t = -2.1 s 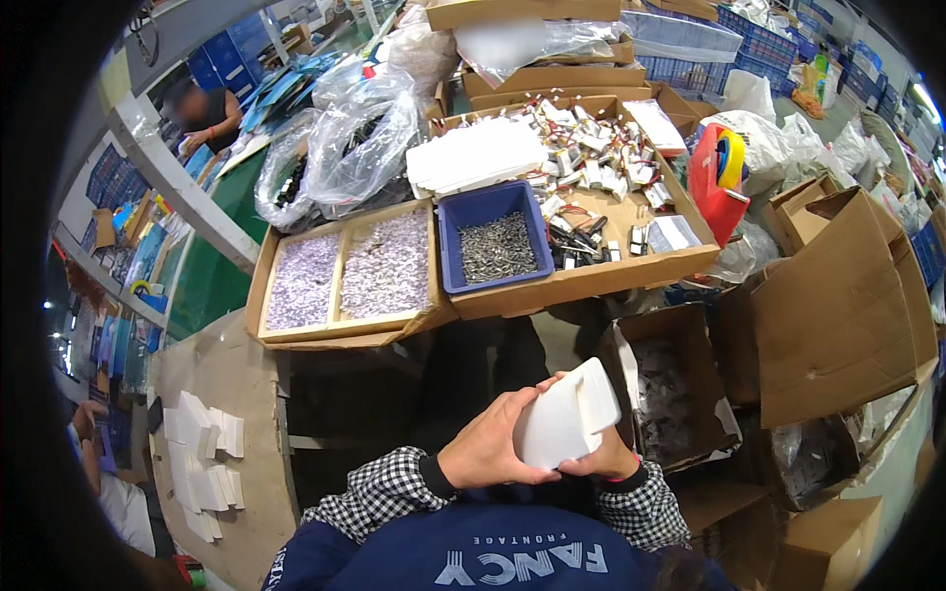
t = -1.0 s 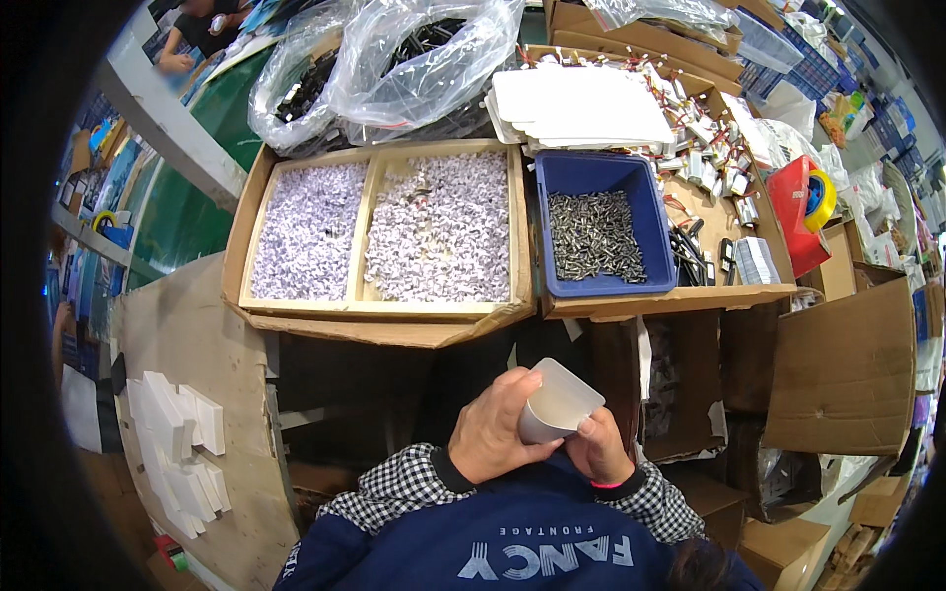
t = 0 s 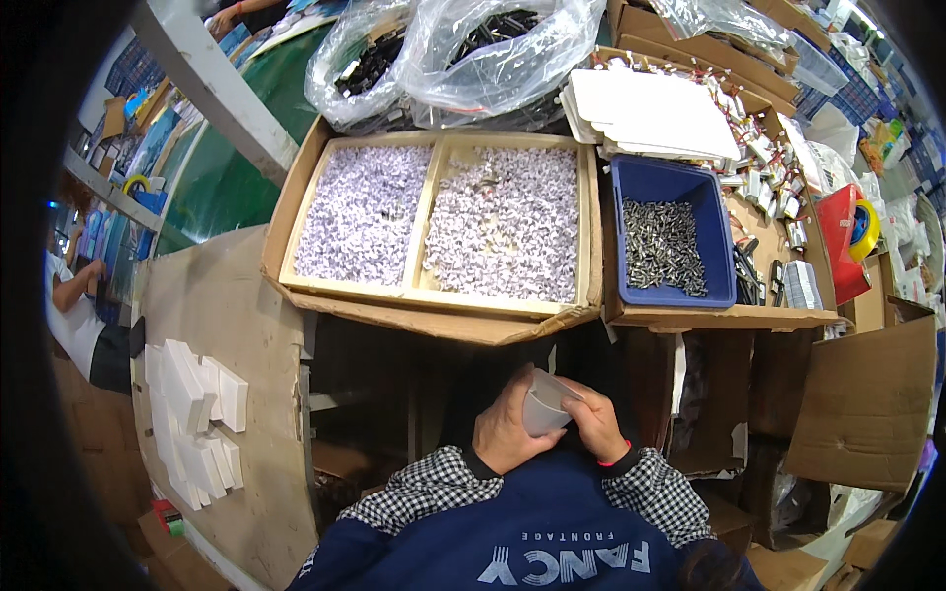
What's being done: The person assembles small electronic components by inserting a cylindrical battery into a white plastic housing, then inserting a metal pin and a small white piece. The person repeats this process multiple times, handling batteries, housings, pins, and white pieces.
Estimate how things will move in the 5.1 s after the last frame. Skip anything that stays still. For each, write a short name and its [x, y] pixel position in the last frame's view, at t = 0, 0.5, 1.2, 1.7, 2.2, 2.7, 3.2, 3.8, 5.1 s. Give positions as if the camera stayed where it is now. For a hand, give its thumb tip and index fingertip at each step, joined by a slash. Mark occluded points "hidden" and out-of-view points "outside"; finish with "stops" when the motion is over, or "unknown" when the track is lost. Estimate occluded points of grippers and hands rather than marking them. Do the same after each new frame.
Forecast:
small white cardboard box: [545, 403] [545, 411] [570, 412] [564, 402] [561, 399] [562, 397] [564, 413] [558, 418] [569, 435]
left hand: [559, 433]/[528, 366] [564, 434]/[531, 373] [574, 435]/[562, 375] [571, 422]/[553, 366] [570, 420]/[550, 364] [568, 420]/[550, 364] [570, 434]/[556, 374] [569, 428]/[557, 372] [574, 443]/[574, 382]
right hand: [564, 400]/[547, 380] [568, 426]/[555, 404] [593, 402]/[591, 389] [584, 390]/[580, 372] [585, 389]/[587, 372] [588, 388]/[586, 379] [576, 410]/[574, 382] [569, 412]/[563, 379] [571, 414]/[574, 404]

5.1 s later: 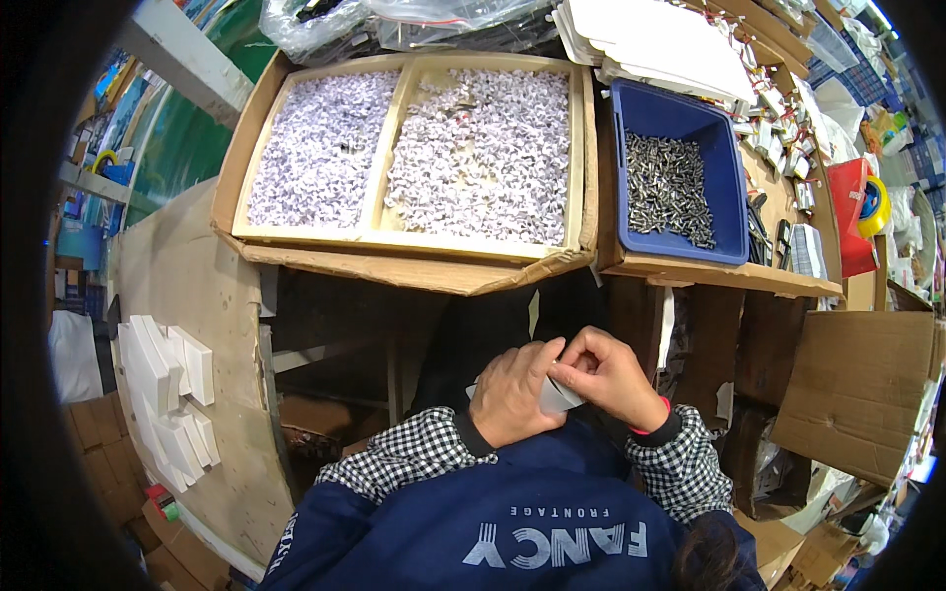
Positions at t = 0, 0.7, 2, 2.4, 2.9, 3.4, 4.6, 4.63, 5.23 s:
small white cardboard box: [553, 393] [553, 394] [554, 398] [557, 397] [544, 385] [543, 379] [536, 363] [536, 363] [529, 366]
left hand: [558, 401]/[559, 336] [557, 414]/[553, 335] [559, 417]/[559, 344] [560, 420]/[559, 353] [556, 407]/[552, 338] [555, 401]/[551, 335] [552, 378]/[527, 323] stops

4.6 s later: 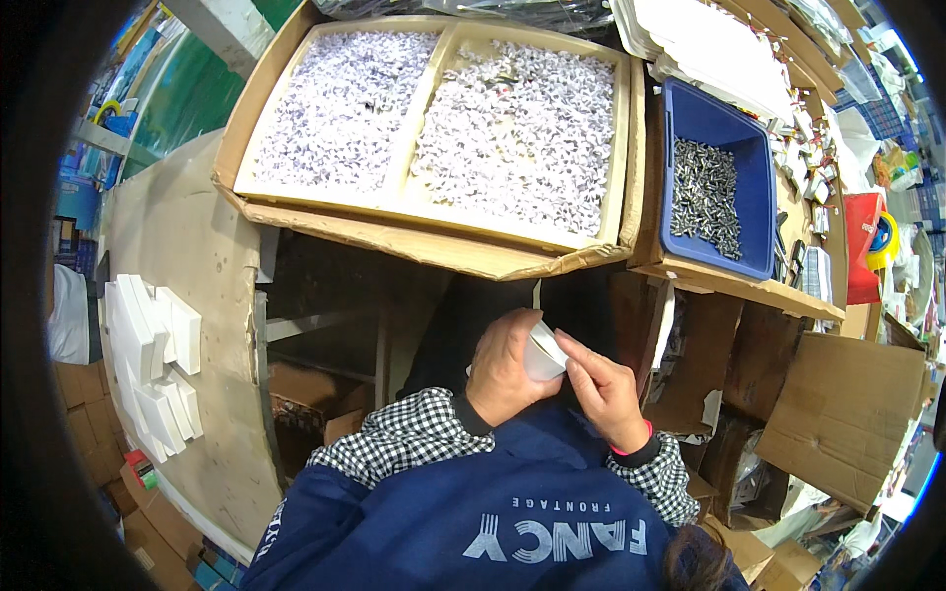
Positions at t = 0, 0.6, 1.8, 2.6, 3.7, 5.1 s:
small white cardboard box: [542, 353] [535, 356] [531, 350] [541, 368] [551, 368] [577, 384]
left hand: [556, 370]/[539, 313] [554, 371]/[534, 310] [550, 367]/[525, 309] [556, 384]/[546, 330] [561, 400]/[551, 318] [573, 395]/[579, 360]
right hand: [572, 366]/[561, 338] [551, 373]/[554, 345] [536, 362]/[543, 330] [555, 358]/[551, 337] [570, 387]/[560, 360] [586, 397]/[587, 365]

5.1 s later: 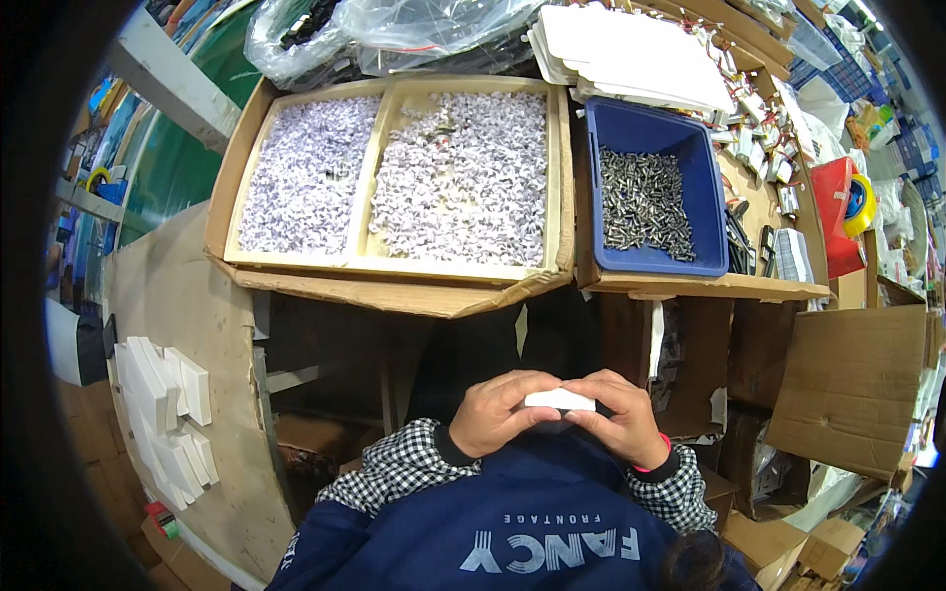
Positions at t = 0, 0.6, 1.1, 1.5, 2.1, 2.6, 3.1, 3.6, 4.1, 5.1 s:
small white cardboard box: [559, 403] [559, 406] [561, 390] [548, 388] [548, 391] [546, 392] [551, 394] [540, 378] [547, 359] [553, 367]
strip of clear tape: hidden hidden hidden [843, 243] [852, 257] [834, 265] [817, 260] [722, 309] [547, 371] [543, 379]
left hand: [555, 415]/[557, 381] [540, 407]/[547, 394] [546, 389]/[552, 378] [531, 380]/[534, 369] [529, 382]/[531, 370] [526, 382]/[529, 370] [532, 385]/[535, 369] [519, 368]/[522, 353] [536, 376]/[537, 352] [537, 390]/[542, 368]
right hand: [570, 415]/[566, 385] [577, 403]/[577, 388] [710, 344]/[705, 333] [855, 246]/[845, 247] [866, 268]/[854, 268] [837, 268]/[829, 264] [821, 261]/[813, 260] [821, 340]/[804, 343] [565, 374]/[558, 382] [555, 378]/[549, 388]

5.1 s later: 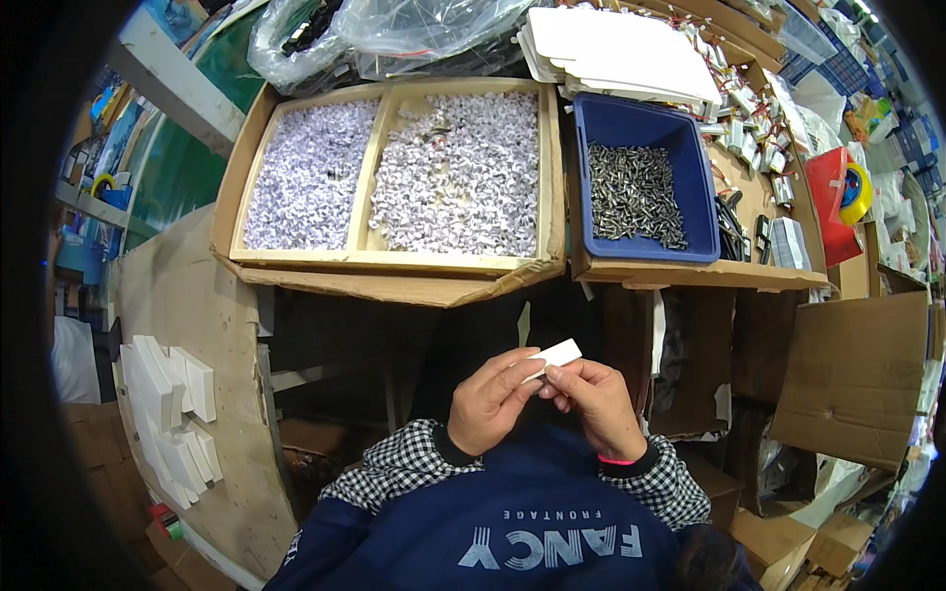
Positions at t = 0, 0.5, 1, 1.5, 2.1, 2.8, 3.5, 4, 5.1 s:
small white cardboard box: [551, 361] [541, 363] [536, 383] [548, 388] [549, 399] [559, 401] [554, 406] [561, 410] [574, 414]
left hand: [536, 384]/[540, 361] [531, 381]/[532, 357] [532, 378]/[517, 333] [554, 398]/[550, 367] [554, 407]/[554, 375] [566, 419]/[555, 391] [567, 420]/[558, 394] [570, 426]/[555, 395] [553, 444]/[575, 369]
right hand: [554, 372]/[549, 382] [544, 366]/[540, 378] [534, 388]/[547, 359] [578, 392]/[581, 382] [565, 400]/[574, 395] [579, 404]/[590, 380] [569, 402]/[579, 395] [576, 386]/[574, 370] [589, 432]/[578, 369]

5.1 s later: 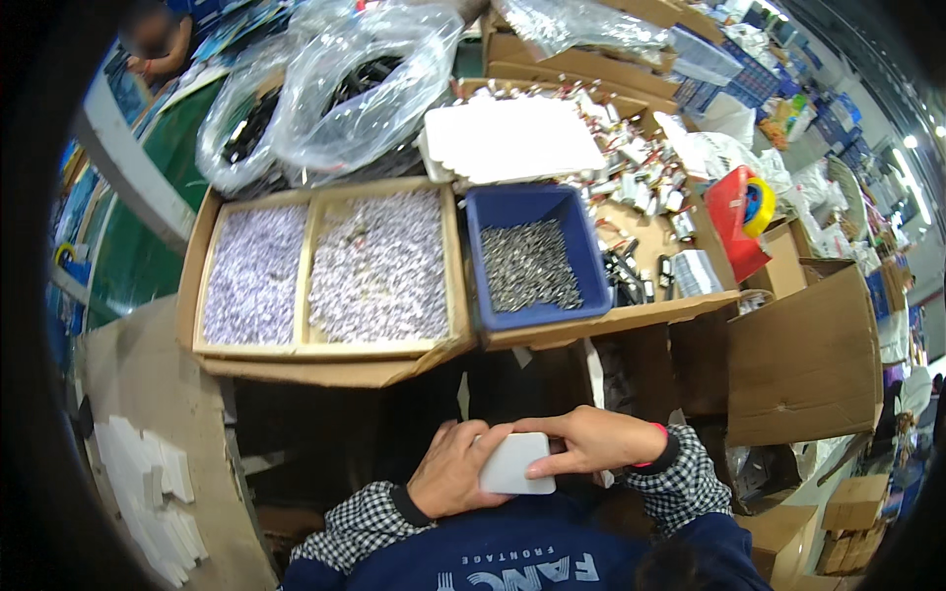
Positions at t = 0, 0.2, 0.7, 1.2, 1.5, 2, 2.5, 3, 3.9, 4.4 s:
small white cardboard box: [516, 464] [494, 461] [485, 447] [493, 449] [490, 445] [521, 445] [514, 451] [509, 448] stops
folded printed paper leaflet: [696, 273] [696, 273] [689, 274] [700, 269] [724, 258] [544, 436] [524, 448] hidden hidden hidden
black USB charging cable: [665, 275] [665, 275] [665, 275] [665, 275] [665, 275] [665, 275] [665, 275] [666, 280] [638, 240] hidden
left hand: [506, 494]/[510, 425] [506, 495]/[497, 430] [494, 494]/[488, 411] [497, 501]/[503, 413] [495, 498]/[504, 409] [513, 506]/[540, 409] [510, 502]/[537, 411] [503, 498]/[524, 419] stops
right hand: [529, 476]/[511, 424] [650, 326]/[637, 310] [704, 264]/[689, 247] [713, 250]/[711, 244] [742, 244]/[741, 234] [599, 439]/[584, 418] [562, 459]/[532, 444] [663, 257]/[681, 263] [644, 242]/[640, 234] [643, 199]/[660, 204]

